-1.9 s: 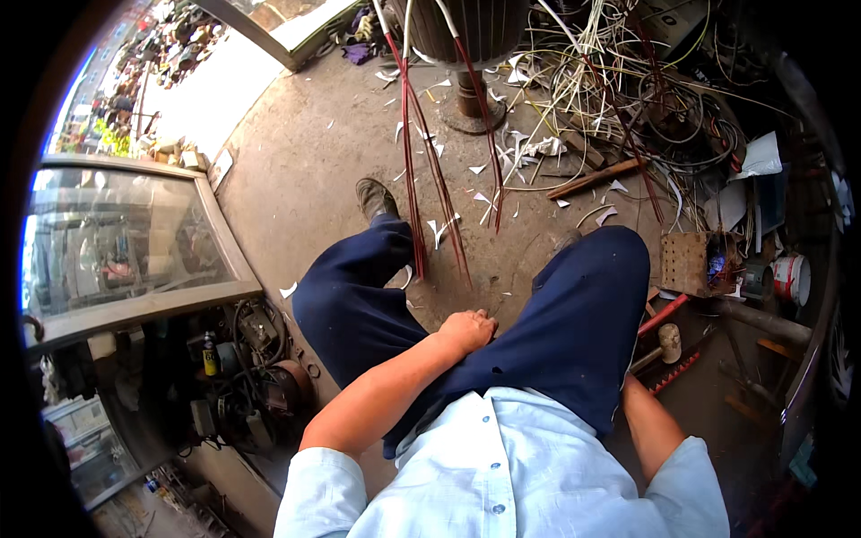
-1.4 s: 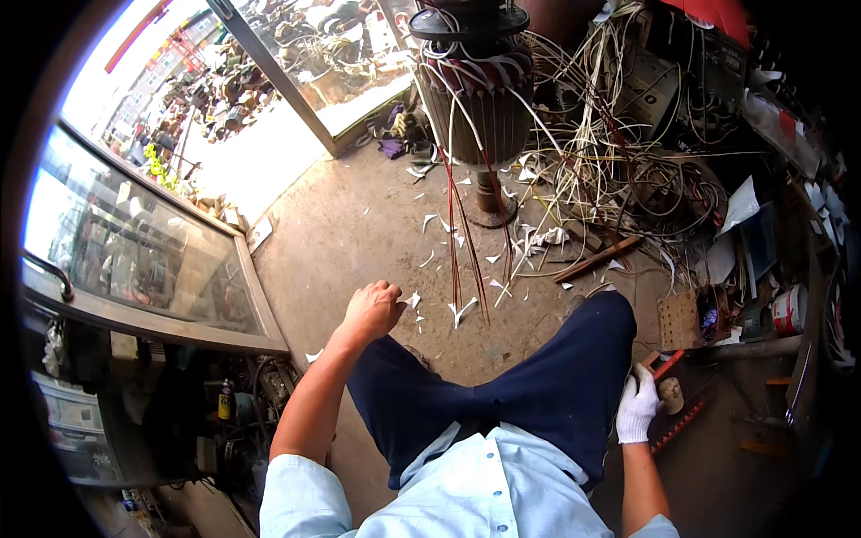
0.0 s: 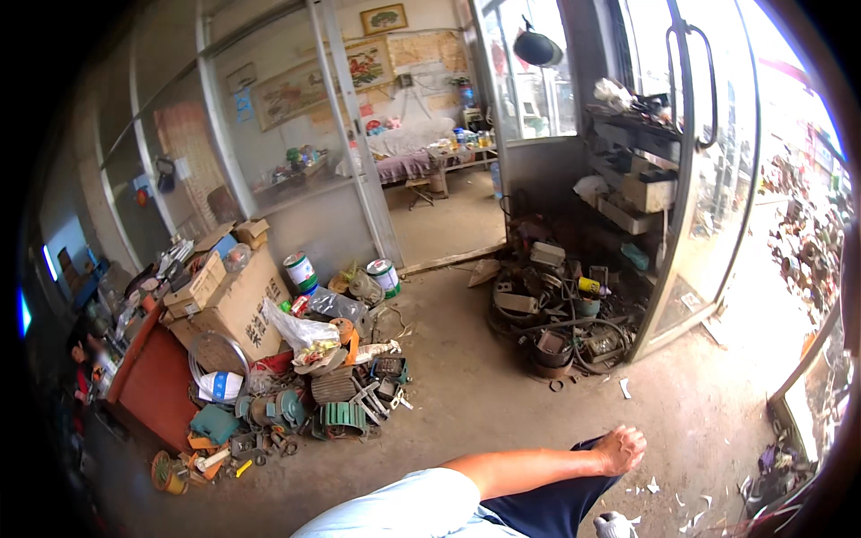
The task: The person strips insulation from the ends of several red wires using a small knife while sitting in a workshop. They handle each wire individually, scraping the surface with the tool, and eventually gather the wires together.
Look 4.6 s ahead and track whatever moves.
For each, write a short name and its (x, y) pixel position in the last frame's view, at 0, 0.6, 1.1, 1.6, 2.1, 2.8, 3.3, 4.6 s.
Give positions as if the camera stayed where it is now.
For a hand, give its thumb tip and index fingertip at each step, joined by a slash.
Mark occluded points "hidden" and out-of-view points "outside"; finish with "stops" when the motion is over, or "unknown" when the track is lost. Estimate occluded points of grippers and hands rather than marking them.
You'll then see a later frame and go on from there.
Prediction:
thin dark red wire bundle with white sleeve: (762, 513) (762, 513) (762, 513) (787, 427) (779, 504) (789, 413) (764, 458) (764, 458)
short dark red wire bundle with white sleeve: hidden hidden hidden hidden hidden (791, 427) (780, 494) (780, 494)
left hand: (631, 457)/(626, 452) (642, 438)/(631, 437) (773, 473)/(763, 472) (775, 417)/(771, 418) unknown
right hand: (590, 515)/(594, 511) (599, 527)/(597, 526) (612, 535)/(612, 534) outside outside/(620, 537) outside outside outside

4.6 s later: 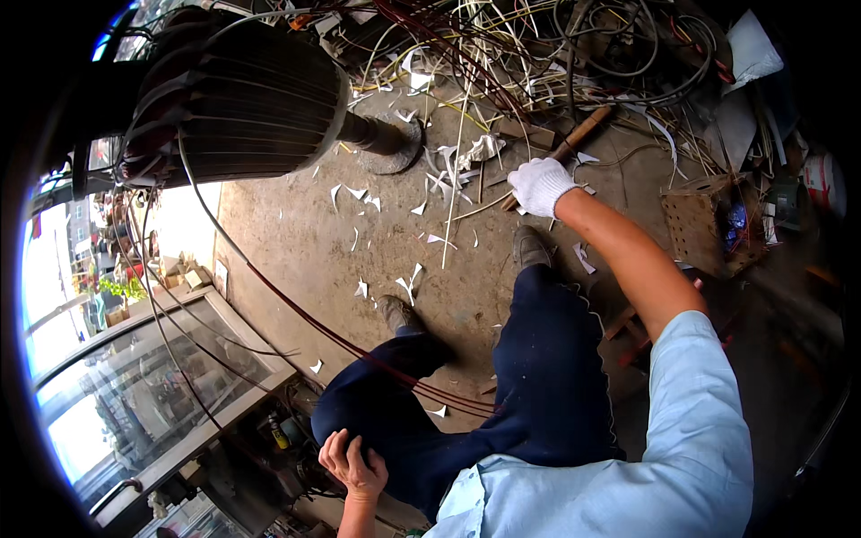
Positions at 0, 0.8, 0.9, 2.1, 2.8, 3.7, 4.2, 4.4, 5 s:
small knife: hidden hidden hidden hidden (486, 284) (279, 279) (332, 364) (329, 346) (275, 348)
red wire bundle with white sleeve: (252, 266) (252, 266) (252, 266) (244, 300) (274, 285) (255, 344) (246, 340) (251, 334) (259, 385)
left hand: (366, 451)/(356, 439) (367, 431)/(359, 419) (371, 414)/(364, 399) (282, 271)/(293, 270) (330, 299)/(342, 299) (365, 392)/(380, 382) (364, 410)/(375, 406) (364, 409)/(375, 402) (366, 459)/(366, 442)
right hand: (515, 193)/(519, 190) (511, 192)/(512, 187) (519, 191)/(520, 182) (512, 402)/(520, 406) (495, 297)/(503, 284) (293, 283)/(304, 266) (339, 362)/(346, 344) (350, 349)/(340, 337) (287, 393)/(302, 376)

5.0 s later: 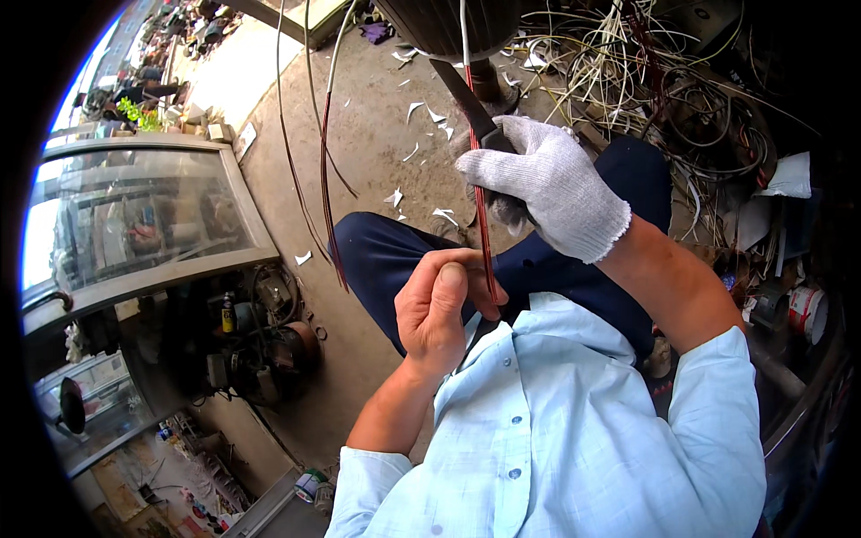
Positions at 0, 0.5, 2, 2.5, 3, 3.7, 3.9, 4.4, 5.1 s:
small knife: (482, 121) (476, 130) (493, 88) (492, 89) (481, 168) (477, 208) (486, 145) (496, 64) (499, 146)
red wire bundle with white sleeve: (472, 128) (467, 109) (474, 95) (476, 93) (459, 102) (482, 93) (474, 91) (462, 63) (472, 71)
left hand: (470, 273)/(479, 255) (454, 228)/(472, 240) (536, 251)/(495, 256) (540, 251)/(502, 255) (451, 225)/(485, 235) (407, 246)/(476, 237) (393, 243)/(459, 243) (432, 252)/(475, 235) (541, 248)/(513, 233)
right hand: (463, 160)/(464, 164) (483, 158)/(488, 158) (525, 101)/(533, 88) (515, 90)/(541, 78) (514, 177)/(517, 160) (501, 204)/(495, 175) (481, 162)/(487, 142) (518, 85)/(529, 72) (511, 151)/(538, 131)

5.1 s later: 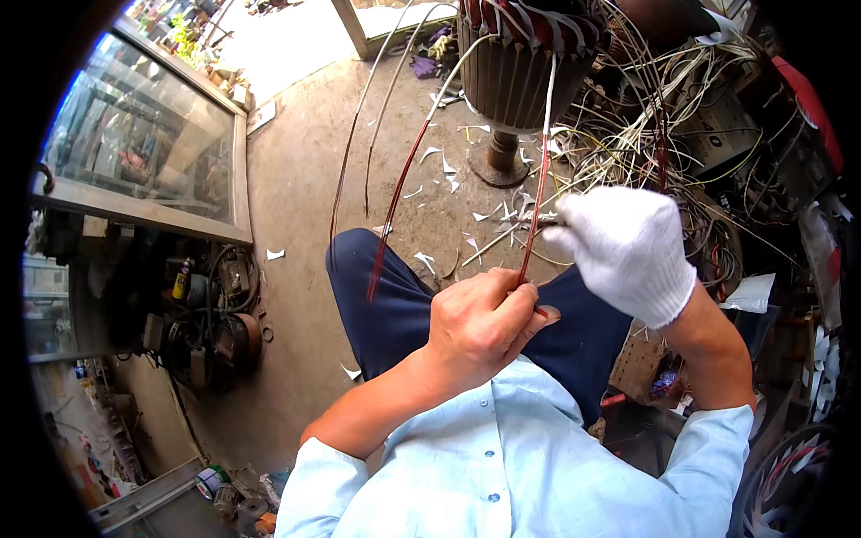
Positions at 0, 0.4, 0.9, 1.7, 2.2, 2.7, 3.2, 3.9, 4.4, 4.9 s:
small knife: (546, 222) (567, 145) (523, 201) (490, 199) (502, 232) (520, 220) (516, 244) (572, 175) (536, 230) (519, 256)
red wire bundle with white sleeve: (543, 155) (542, 155) (588, 89) (514, 145) (517, 163) (528, 151) (546, 153) (542, 139) (535, 149) (519, 161)
left hand: (546, 310)/(529, 293) (542, 304)/(520, 303) (394, 115)/(511, 93) (387, 256)/(458, 261) (442, 276)/(480, 293) (420, 264)/(476, 281) (453, 269)/(518, 288) (537, 303)/(525, 297) (533, 301)/(505, 297) (514, 297)/(509, 297)
right hand: (554, 229)/(578, 221) (574, 163)/(597, 158) (525, 227)/(532, 208) (503, 223)/(512, 200) (517, 245)/(523, 220) (527, 239)/(535, 213) (506, 266)/(515, 245) (574, 186)/(582, 172) (551, 232)/(566, 219) (538, 260)/(531, 230)

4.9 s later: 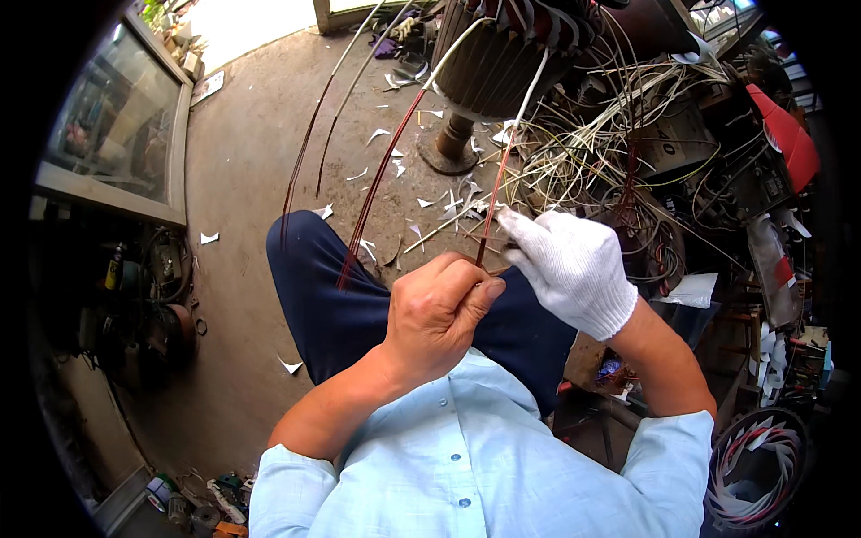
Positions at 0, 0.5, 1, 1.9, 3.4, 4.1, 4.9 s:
small knife: (495, 246) (495, 224) (523, 145) (545, 203) (539, 225) (537, 148) (508, 191)
red wire bundle with white sleeve: (507, 148) (511, 149) (521, 139) (521, 157) (536, 144) (525, 154) (535, 148)
left hand: (493, 288)/(484, 288) (396, 248)/(453, 267) (389, 253)/(463, 267) (506, 193)/(502, 203) (517, 287)/(513, 281) (499, 291)/(492, 285) (425, 264)/(485, 272)
right hand: (515, 251)/(511, 220) (504, 227)/(511, 211) (527, 164)/(532, 161) (519, 226)/(514, 244) (562, 216)/(543, 217) (552, 168)/(564, 163) (497, 216)/(519, 191)

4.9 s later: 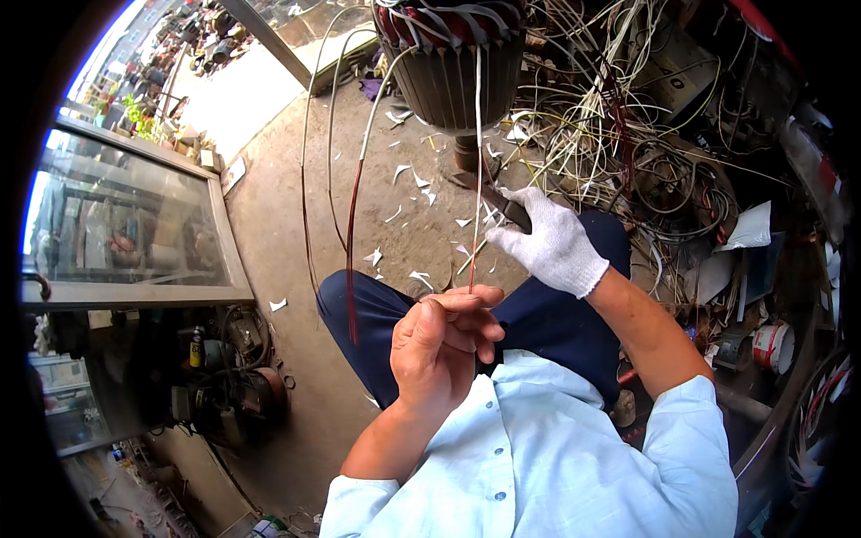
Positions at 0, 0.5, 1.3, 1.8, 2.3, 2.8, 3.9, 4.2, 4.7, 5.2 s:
small knife: (500, 202) (475, 249) (496, 217) (509, 133) (419, 210) (433, 212) (490, 209) (541, 155) (472, 240) (519, 162)
red wire bundle with white sleeve: (480, 164) (478, 162) (481, 162) (477, 158) (449, 117) (451, 138) (457, 160) (445, 161) (453, 156) (484, 162)
left hand: (412, 307)/(469, 300) (405, 300)/(464, 296) (514, 322)/(489, 318) (517, 311)/(519, 304) (342, 285)/(389, 245) (361, 301)/(410, 283) (497, 312)/(475, 314) (475, 313)/(481, 301) (398, 294)/(460, 293) (525, 318)/(502, 323)
right hand: (496, 231)/(513, 197) (477, 259)/(480, 244) (521, 221)/(550, 210) (527, 131)/(554, 107) (437, 234)/(432, 210) (444, 233)/(454, 215) (517, 232)/(496, 200) (547, 189)/(548, 172) (490, 218)/(488, 210) (528, 187)/(548, 183)

